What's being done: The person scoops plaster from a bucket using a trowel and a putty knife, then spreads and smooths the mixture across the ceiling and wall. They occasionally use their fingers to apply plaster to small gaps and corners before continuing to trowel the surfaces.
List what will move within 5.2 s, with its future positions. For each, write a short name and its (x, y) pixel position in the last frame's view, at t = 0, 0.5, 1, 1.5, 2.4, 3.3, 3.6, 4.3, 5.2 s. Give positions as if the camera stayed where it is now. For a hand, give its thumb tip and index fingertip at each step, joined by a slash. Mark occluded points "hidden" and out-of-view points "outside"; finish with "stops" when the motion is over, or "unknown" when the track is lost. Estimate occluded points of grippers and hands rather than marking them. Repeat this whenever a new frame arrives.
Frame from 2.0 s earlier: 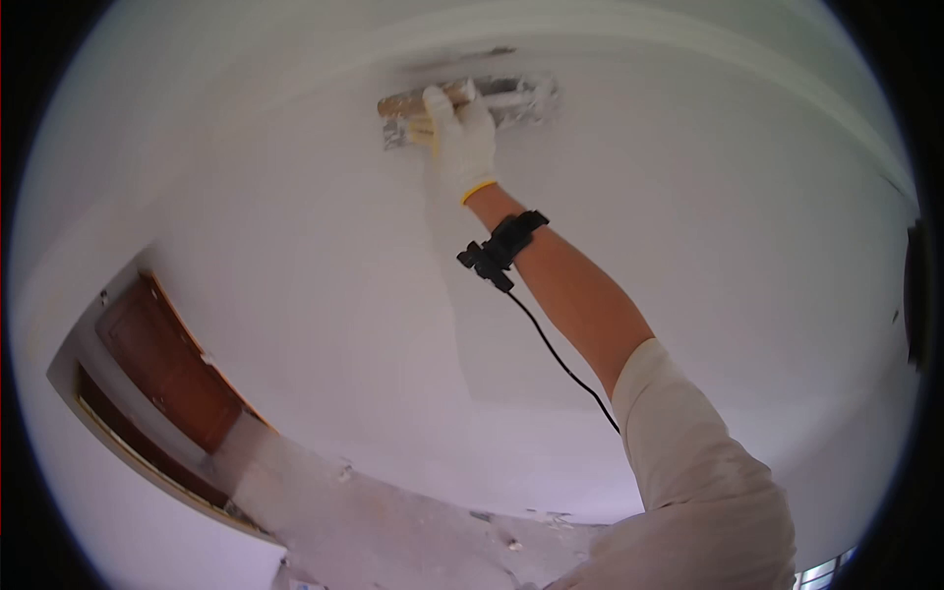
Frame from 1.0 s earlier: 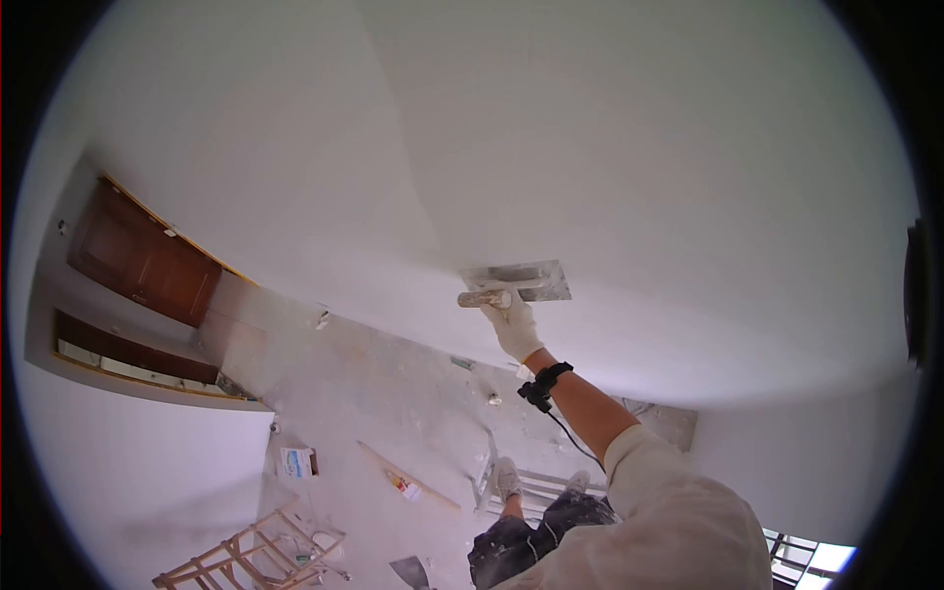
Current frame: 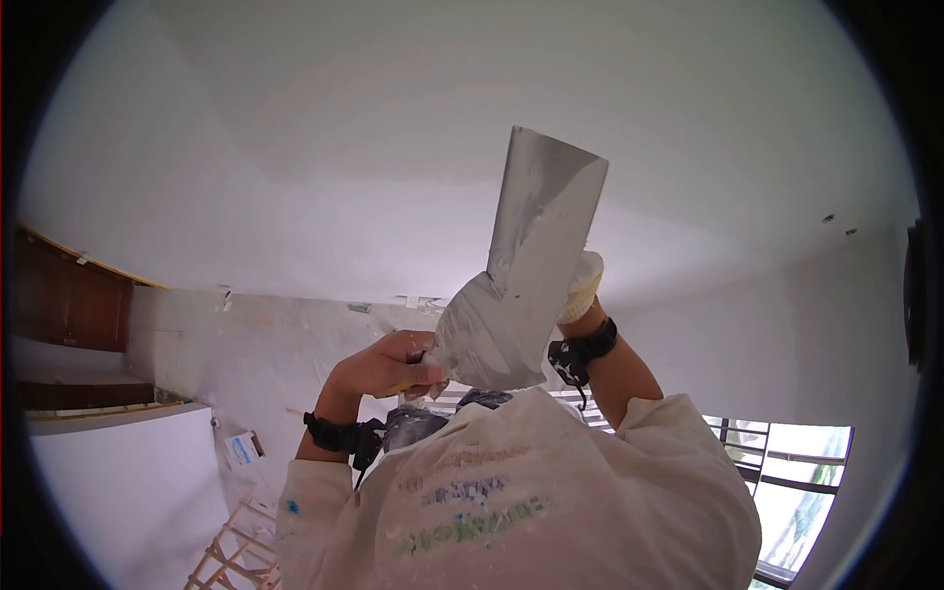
rectangular steel trowel with wooden handle: (538, 243) (531, 308) (441, 317) (262, 158) (536, 120) (371, 232) (194, 106) (485, 26) (202, 17)
wide putty knife with yellow handle: (466, 342) (454, 325) (417, 354) (313, 452) (300, 391) (273, 384) (246, 470) (245, 424) (294, 433)
left hand: (440, 373)/(450, 371) (427, 364)/(440, 350) (405, 392)/(412, 384) (324, 468)/(328, 458) (291, 421)/(298, 408) (275, 426)/(280, 405) (263, 495)/(262, 476) (249, 462)/(254, 434) (313, 453)/(314, 451)
right hand: (560, 268)/(534, 247) (562, 319)/(565, 314) (486, 335)/(487, 325) (254, 199)/(253, 182) (505, 146)/(512, 139) (366, 272)/(371, 266) (181, 162)/(191, 152) (438, 79)/(453, 46) (186, 61)/(199, 54)

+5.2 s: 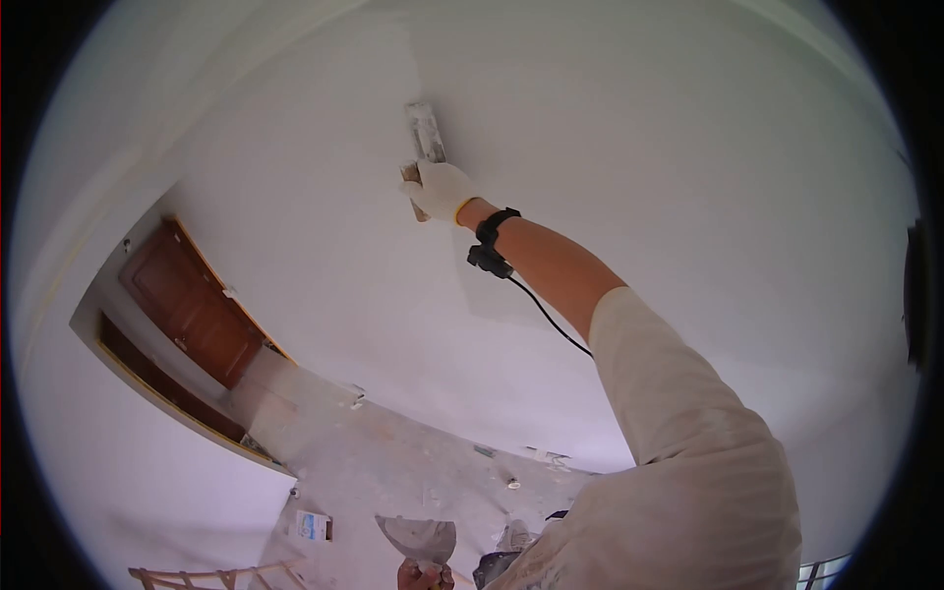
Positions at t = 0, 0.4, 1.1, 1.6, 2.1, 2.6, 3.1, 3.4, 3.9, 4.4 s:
rectangular steel trowel with wooden handle: (428, 150) (571, 121) (478, 148) (487, 128) (716, 172) (388, 86) (445, 63) outside outside hidden
wide putty knife with yellow handle: (420, 543) (390, 537) (421, 530) (405, 547) (408, 538) (388, 544) (382, 552) (346, 518) (283, 444) hidden
left hand: (432, 564)/(432, 563) (391, 564)/(398, 552) (427, 560)/(428, 550) (413, 570)/(414, 561) (409, 571)/(415, 559) (400, 574)/(403, 570) (383, 578)/(389, 578) (343, 545)/(350, 546) (276, 472)/(280, 470) unknown
right hand: (412, 187)/(422, 185) (542, 166)/(551, 141) (459, 183)/(475, 184) (458, 169)/(473, 161) (689, 185)/(688, 166) (366, 122)/(384, 119) (407, 106)/(449, 94) (391, 28)/(450, 33) (425, 14)/(461, 20) unknown

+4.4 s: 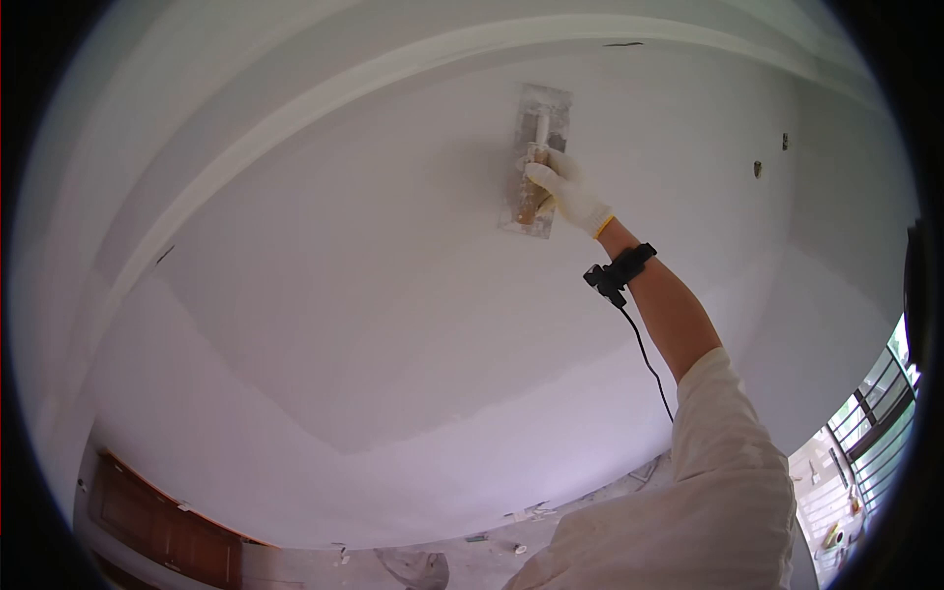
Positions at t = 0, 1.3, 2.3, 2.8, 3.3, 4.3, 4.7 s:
rectangular steel trowel with wooden handle: hidden (536, 452) (357, 314) (285, 396) (452, 241) (343, 450) (522, 456)
wide putty knife with yellow handle: hidden (515, 448) outside outside outside outside (501, 529)

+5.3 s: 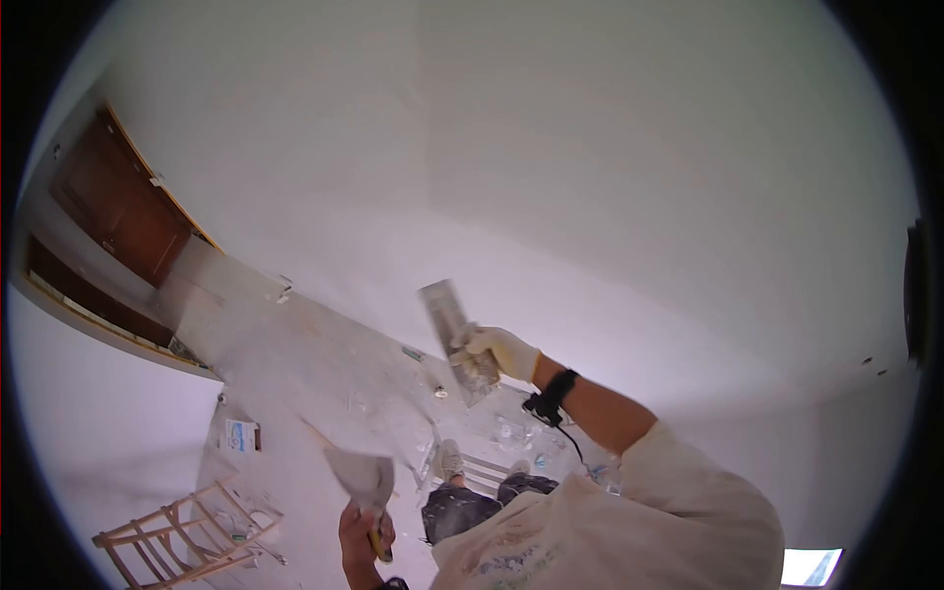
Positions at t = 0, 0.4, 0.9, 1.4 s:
rectangular steel trowel with wooden handle: (459, 341) (420, 175) (716, 144) (779, 252)
wide putty knife with yellow handle: (364, 484) (317, 494) (359, 419) (475, 403)
left hand: (367, 509)/(377, 499) (331, 521)/(336, 518) (369, 461)/(376, 436) (454, 436)/(462, 429)
right hand: (467, 344)/(458, 344) (405, 207)/(409, 194) (681, 180)/(681, 170) (769, 265)/(763, 257)

